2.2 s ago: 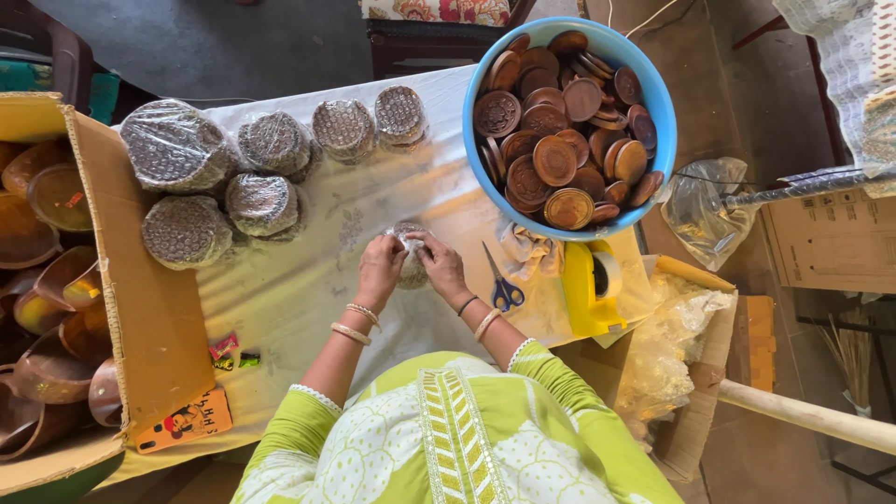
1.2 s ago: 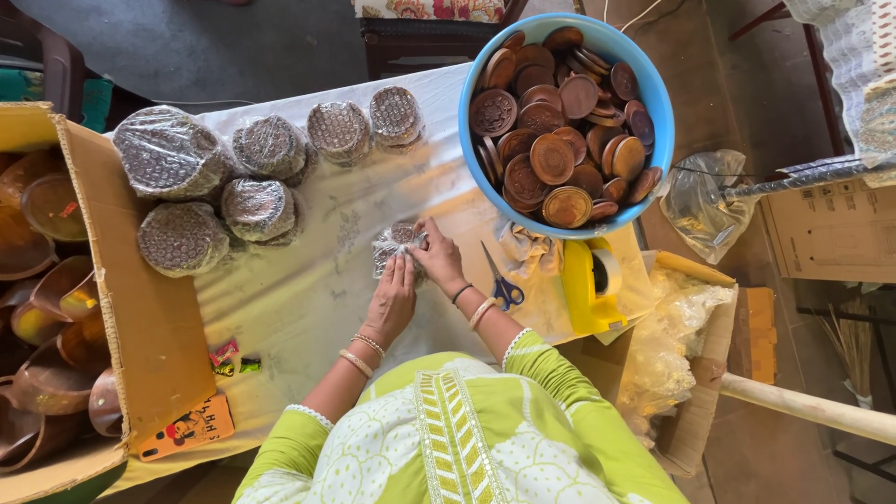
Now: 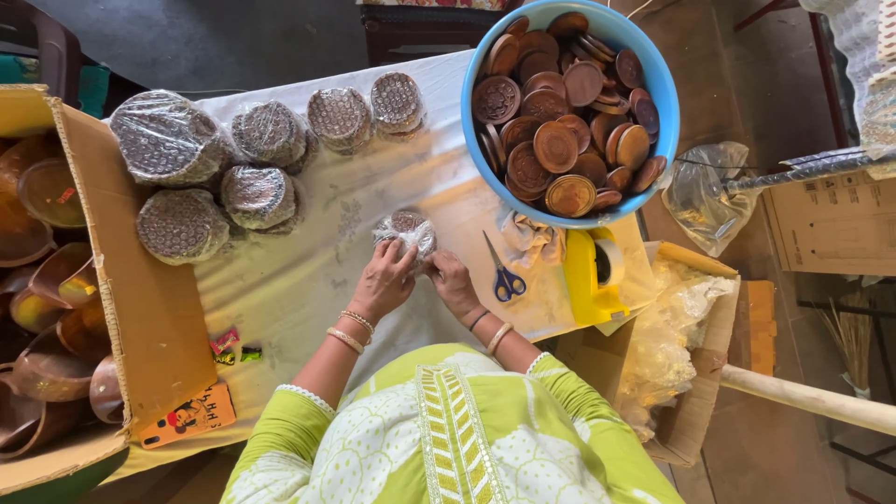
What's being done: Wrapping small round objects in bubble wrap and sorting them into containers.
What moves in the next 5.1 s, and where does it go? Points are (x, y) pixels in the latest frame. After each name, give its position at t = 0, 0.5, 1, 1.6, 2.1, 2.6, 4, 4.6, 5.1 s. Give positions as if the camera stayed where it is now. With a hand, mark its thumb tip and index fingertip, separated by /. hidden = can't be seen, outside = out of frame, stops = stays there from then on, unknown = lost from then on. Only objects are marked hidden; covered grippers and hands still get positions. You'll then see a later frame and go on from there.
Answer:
left hand: (410, 277)/(415, 247) (416, 270)/(414, 244) (418, 267)/(416, 242) (419, 268)/(418, 243) (418, 273)/(423, 253) (415, 284)/(423, 255) (415, 296)/(433, 253) (410, 296)/(428, 257) (403, 297)/(421, 261)
right hand: (428, 269)/(428, 264) (424, 255)/(428, 244) (431, 274)/(438, 265) (431, 265)/(428, 259) (429, 256)/(437, 244) (429, 255)/(437, 239) (435, 253)/(428, 243) (477, 263)/(474, 252) (643, 310)/(636, 308)

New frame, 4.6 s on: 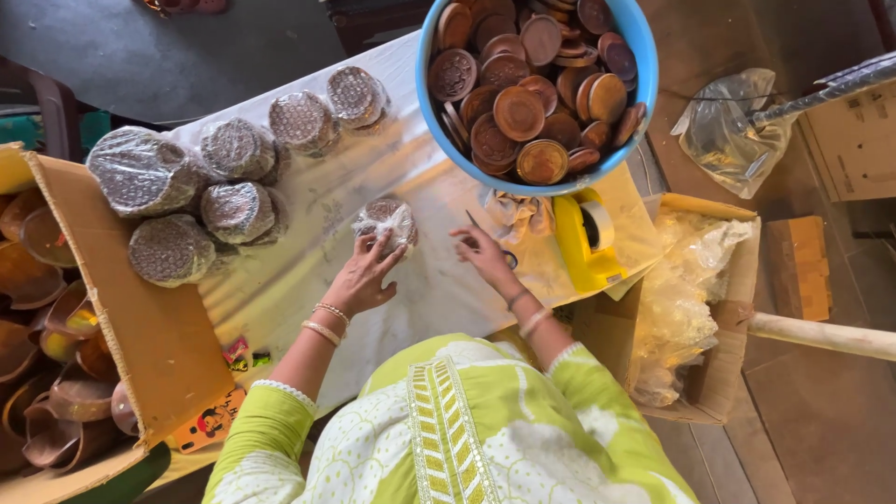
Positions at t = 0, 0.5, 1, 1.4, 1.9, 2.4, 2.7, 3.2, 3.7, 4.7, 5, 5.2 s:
left hand: (392, 288)/(404, 247) (385, 291)/(398, 252) (383, 287)/(399, 251) (384, 288)/(399, 250) (382, 287)/(395, 250) (383, 289)/(394, 250) (387, 288)/(398, 251) (394, 290)/(402, 251) (396, 291)/(396, 247) (396, 283)/(394, 244) (395, 275)/(384, 239) (391, 273)/(380, 241)
right hand: (456, 246)/(452, 235) (635, 271)/(629, 269) (612, 273)/(610, 275) (613, 283)/(612, 279) (607, 290)/(608, 286) (522, 315)/(525, 313) (433, 253)/(438, 255) (404, 245)/(408, 242) (406, 246)/(415, 240) (428, 228)/(427, 223) (398, 244)/(388, 229) (392, 243)/(387, 232)

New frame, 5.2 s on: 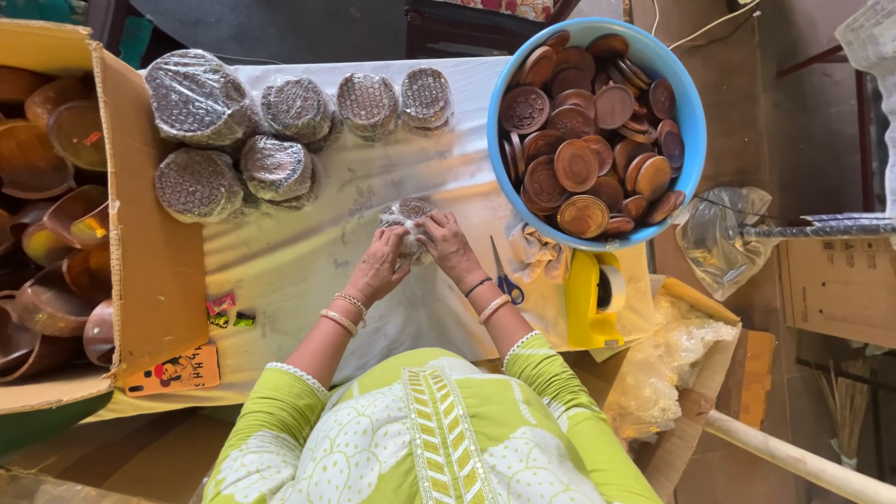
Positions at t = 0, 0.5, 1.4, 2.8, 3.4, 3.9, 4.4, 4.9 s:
left hand: (407, 266)/(407, 231) (372, 247)/(376, 228) (390, 246)/(395, 237) (430, 280)/(418, 237) (428, 278)/(421, 236) (425, 278)/(424, 235) (421, 274)/(423, 234) (429, 276)/(430, 241)
right hand: (418, 237)/(416, 225) (409, 236)/(421, 225) (409, 234)/(408, 220) (420, 224)/(425, 211) (420, 223)/(433, 206) (450, 212)/(452, 213) (633, 330)/(635, 331) (622, 338)/(621, 334)

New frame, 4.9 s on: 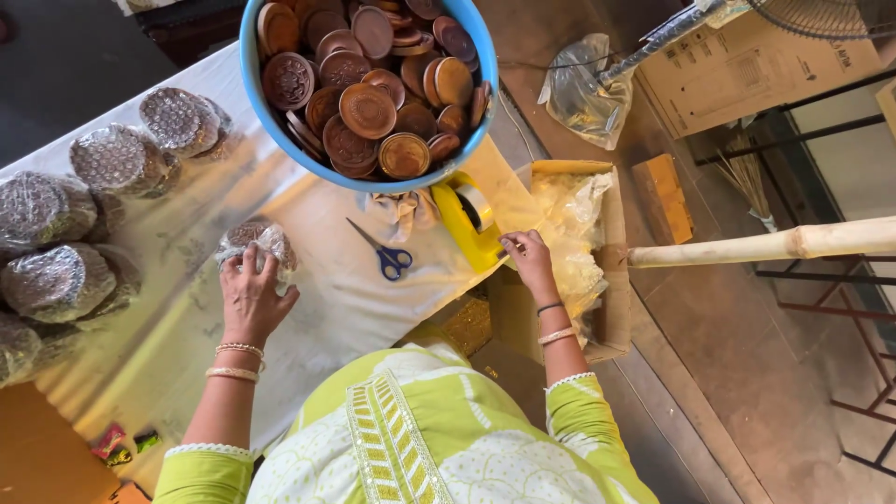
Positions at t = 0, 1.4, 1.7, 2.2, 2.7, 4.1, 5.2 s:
left hand: (295, 289)/(274, 257) (283, 289)/(258, 256) (287, 294)/(262, 260) (294, 295)/(270, 264) (295, 295)/(271, 261) (294, 298)/(272, 260) (235, 260)/(236, 251)
right hand: (505, 240)/(504, 235) (466, 303)/(470, 301) (382, 285)/(386, 281) (262, 242)/(250, 237) (269, 244)/(260, 235) (285, 235)/(268, 218) (307, 281)/(268, 243)

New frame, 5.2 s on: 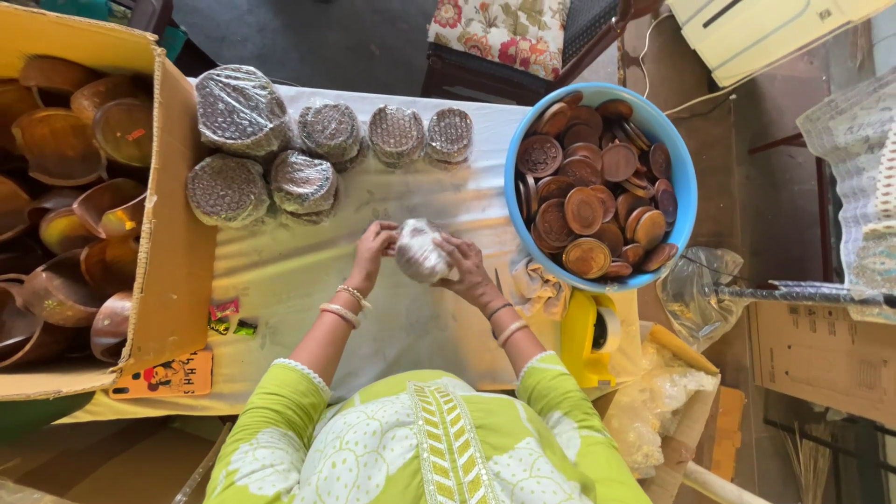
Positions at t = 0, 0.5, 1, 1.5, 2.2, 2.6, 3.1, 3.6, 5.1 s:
bubble-wrapped round wooden bowl: (423, 251) (428, 255) (409, 260) (383, 219) (220, 89) (223, 93) (210, 104) stops
left hand: (394, 234)/(397, 228) (412, 252)/(400, 234) (402, 253)/(402, 242) (351, 225)/(343, 208) (350, 292)/(347, 285) (354, 294)/(352, 289) (351, 308)/(347, 300) (366, 332)/(355, 304) (205, 316)/(202, 299)
right hand: (432, 285)/(433, 239) (452, 243)/(443, 240) (443, 250)/(428, 245) (427, 210)/(414, 204) (267, 75)/(275, 72) (270, 78)/(281, 75) (309, 103)/(308, 91) (436, 302)/(431, 278) (456, 322)/(452, 311)

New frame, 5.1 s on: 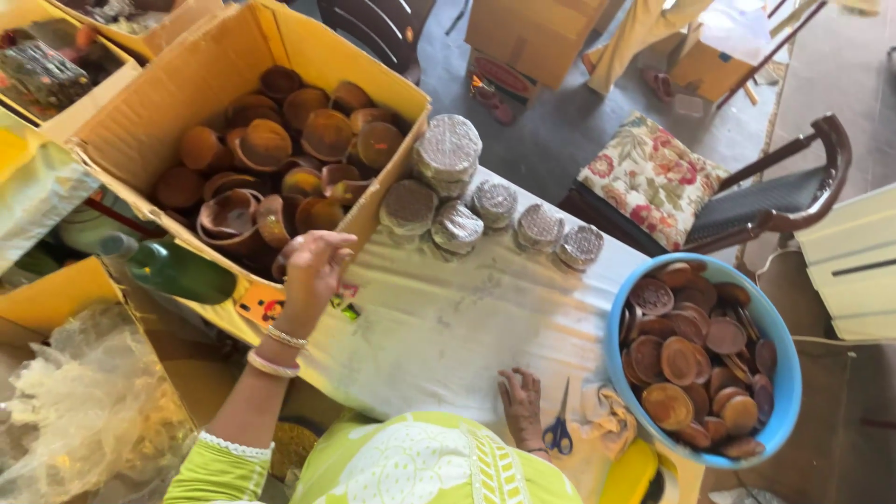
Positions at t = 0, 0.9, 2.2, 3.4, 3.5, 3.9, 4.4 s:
brown wooden bowl: (328, 134) (332, 138) (480, 318) (500, 302) (503, 306) (491, 292) (477, 315)
white wiping cloth: (606, 421) (606, 421) (569, 365) (535, 281) (532, 297) (475, 368) (480, 279)
left hand: (344, 257)/(354, 243) (319, 152)/(328, 152) (470, 290)/(456, 291) (499, 303)/(514, 270) (502, 312)/(515, 272) (477, 287)/(495, 259) (482, 320)/(492, 309)
right hand: (500, 384)/(501, 372) (500, 439)/(508, 423) (563, 372)/(566, 363) (507, 319)/(508, 302) (503, 321)/(506, 299) (494, 347)/(490, 340) (494, 299)/(491, 288)

